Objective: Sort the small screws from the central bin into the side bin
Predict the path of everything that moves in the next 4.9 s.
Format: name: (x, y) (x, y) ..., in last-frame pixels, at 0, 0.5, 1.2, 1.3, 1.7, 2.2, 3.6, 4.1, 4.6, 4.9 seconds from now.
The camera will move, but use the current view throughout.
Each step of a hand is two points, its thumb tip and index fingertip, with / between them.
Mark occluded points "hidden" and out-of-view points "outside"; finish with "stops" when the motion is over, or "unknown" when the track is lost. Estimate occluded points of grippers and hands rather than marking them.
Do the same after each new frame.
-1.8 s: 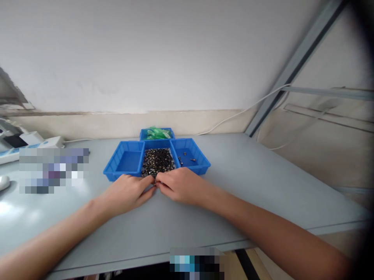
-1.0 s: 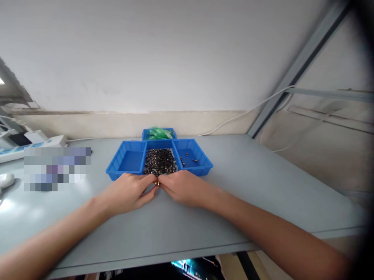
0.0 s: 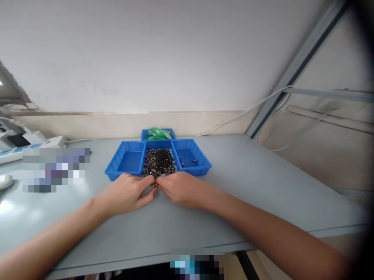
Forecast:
left hand: (153, 190)/(148, 191) (151, 190)/(145, 193) (151, 189)/(144, 192) (152, 189)/(144, 192) (151, 189)/(144, 192) (151, 189)/(143, 193) (153, 189)/(146, 193) (151, 198)/(147, 201) (144, 197)/(146, 201) (149, 194)/(147, 199)
right hand: (161, 187)/(163, 191) (166, 202)/(168, 202) (162, 190)/(164, 186) (163, 188)/(166, 187) (163, 189)/(166, 189) (166, 195)/(169, 193) (159, 192)/(163, 190) (161, 184)/(163, 187) (161, 191)/(163, 190) (161, 193)/(165, 193)

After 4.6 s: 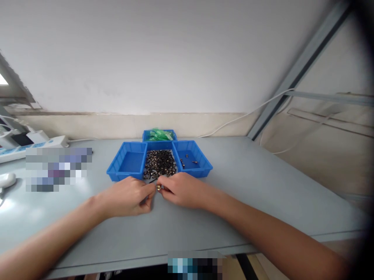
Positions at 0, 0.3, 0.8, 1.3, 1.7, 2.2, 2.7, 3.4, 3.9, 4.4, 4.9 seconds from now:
left hand: (146, 198)/(147, 202) (150, 195)/(148, 200) (152, 193)/(150, 198) (154, 194)/(149, 200) (151, 196)/(148, 201) (155, 193)/(150, 195) (158, 192)/(151, 196) (156, 190)/(150, 192) (155, 185)/(150, 187) (153, 181)/(149, 185) (155, 181)/(150, 185)

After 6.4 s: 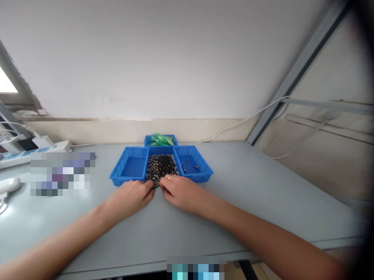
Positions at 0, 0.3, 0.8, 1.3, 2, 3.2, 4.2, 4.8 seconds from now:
small dark metal screw: (156, 187) (156, 186) (155, 189) (158, 192) (157, 190) (158, 189) hidden (158, 195)
left hand: (152, 191)/(150, 192) (153, 189)/(150, 192) (153, 191)/(149, 193) (153, 194)/(150, 196) (153, 192)/(148, 198) (157, 194)/(152, 194) (153, 203)/(154, 201) (155, 195)/(153, 199)
right hand: (166, 190)/(163, 191) (172, 174)/(169, 174) (162, 193)/(159, 194) (161, 193)/(164, 196) (161, 193)/(164, 196) (163, 188)/(164, 196) (162, 195)/(162, 200) (161, 195)/(165, 201)

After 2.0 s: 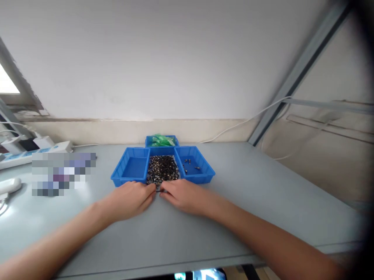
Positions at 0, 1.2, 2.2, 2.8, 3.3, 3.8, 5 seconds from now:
left hand: (155, 193)/(149, 199) (158, 195)/(154, 195) (155, 204)/(156, 202) (156, 196)/(155, 200) (156, 197)/(154, 198) (154, 198)/(154, 198) (159, 193)/(158, 194)

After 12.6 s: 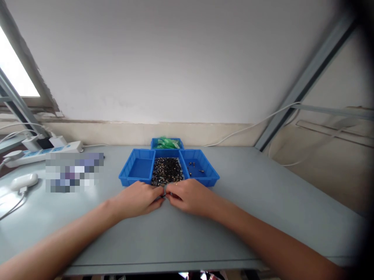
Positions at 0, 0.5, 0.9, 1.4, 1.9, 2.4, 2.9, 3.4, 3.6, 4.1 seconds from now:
left hand: (162, 199)/(158, 201) (163, 196)/(162, 195) (163, 197)/(165, 197) (163, 196)/(163, 197) (163, 197)/(162, 199) (163, 197)/(160, 200) (163, 196)/(159, 199) (145, 167)/(138, 173) (149, 170)/(144, 177) (163, 198)/(158, 201)
right hand: (170, 196)/(173, 200) (169, 195)/(171, 199) (169, 195)/(170, 199) (170, 196)/(173, 199) (170, 199)/(172, 200) (168, 193)/(172, 196) (168, 195)/(170, 201) (169, 194)/(161, 188) (170, 191)/(161, 186) (179, 188)/(173, 189)

